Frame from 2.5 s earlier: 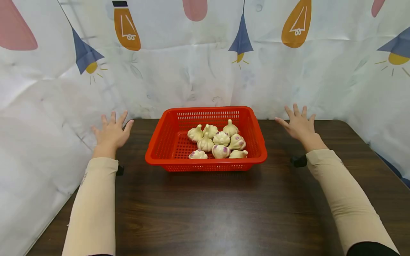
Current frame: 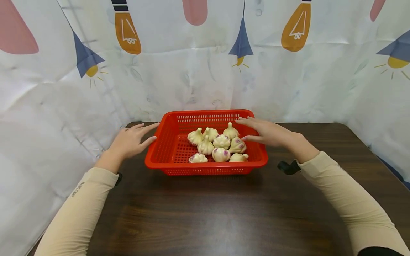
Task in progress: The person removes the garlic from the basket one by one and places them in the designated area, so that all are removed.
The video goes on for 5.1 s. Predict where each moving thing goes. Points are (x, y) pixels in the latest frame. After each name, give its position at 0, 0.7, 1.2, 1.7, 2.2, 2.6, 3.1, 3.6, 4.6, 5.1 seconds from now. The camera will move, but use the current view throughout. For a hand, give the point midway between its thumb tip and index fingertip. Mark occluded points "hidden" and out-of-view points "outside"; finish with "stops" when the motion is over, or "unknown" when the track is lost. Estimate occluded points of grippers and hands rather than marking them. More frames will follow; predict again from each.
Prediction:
white garlic bulb: (238, 146) (238, 146) (237, 145) (237, 145) (237, 145) (236, 141) (238, 138) (238, 135) (252, 130) (264, 127)
right hand: (234, 132) (227, 143) (228, 147) (229, 146) (230, 146) (230, 143) (232, 141) (235, 138) (252, 132) (261, 127)

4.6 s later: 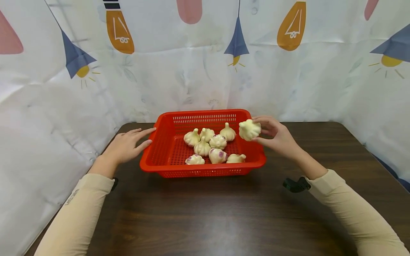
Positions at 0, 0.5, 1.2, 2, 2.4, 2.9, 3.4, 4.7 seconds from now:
white garlic bulb: (249, 130) (261, 127) (277, 121) (294, 121) (300, 123) (308, 128) (312, 130) (309, 134)
right hand: (249, 132) (259, 127) (276, 120) (294, 120) (302, 124) (308, 127) (311, 129) (308, 134)

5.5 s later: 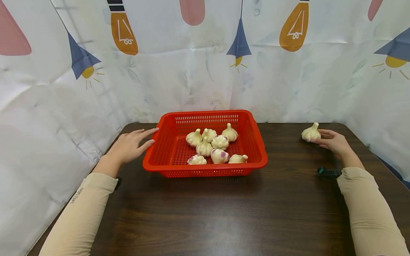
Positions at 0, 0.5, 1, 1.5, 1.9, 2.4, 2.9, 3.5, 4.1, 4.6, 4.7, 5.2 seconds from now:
right hand: (312, 134) (312, 135) (315, 137) (324, 134) (328, 128) (313, 122) (284, 124) (255, 136) (239, 153) (233, 161) (232, 162) (226, 164)

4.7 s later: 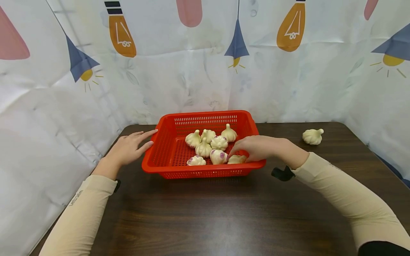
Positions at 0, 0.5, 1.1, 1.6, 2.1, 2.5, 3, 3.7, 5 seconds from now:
white garlic bulb: (236, 160) (236, 160) (236, 159) (236, 156) (240, 149) (245, 143) (256, 134) (275, 125) (321, 118)
right hand: (231, 163) (225, 165) (225, 165) (228, 160) (232, 153) (235, 147) (247, 134) (272, 123) (319, 113)

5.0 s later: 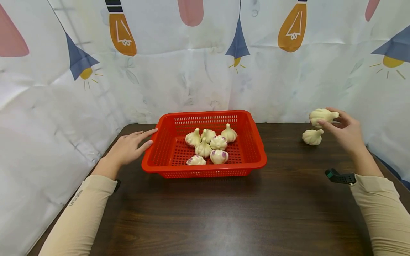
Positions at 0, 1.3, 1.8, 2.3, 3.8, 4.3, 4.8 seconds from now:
white garlic bulb: (321, 118) (336, 128) (333, 134) (330, 138) stops
right hand: (319, 114) (336, 123) (333, 129) (334, 133) (337, 134) (339, 121) (324, 115)

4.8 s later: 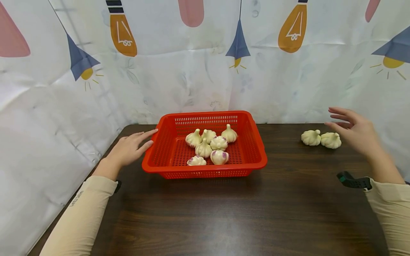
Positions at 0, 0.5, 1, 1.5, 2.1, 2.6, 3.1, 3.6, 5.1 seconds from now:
purple-streaked garlic bulb: (219, 157) (219, 157) (219, 157) (219, 157) (219, 157) (219, 157) (218, 157) (220, 156) (230, 138)
right hand: (324, 115) (296, 120) (267, 129) (239, 137) (219, 151) (215, 155) (211, 158) (214, 158) (226, 141)

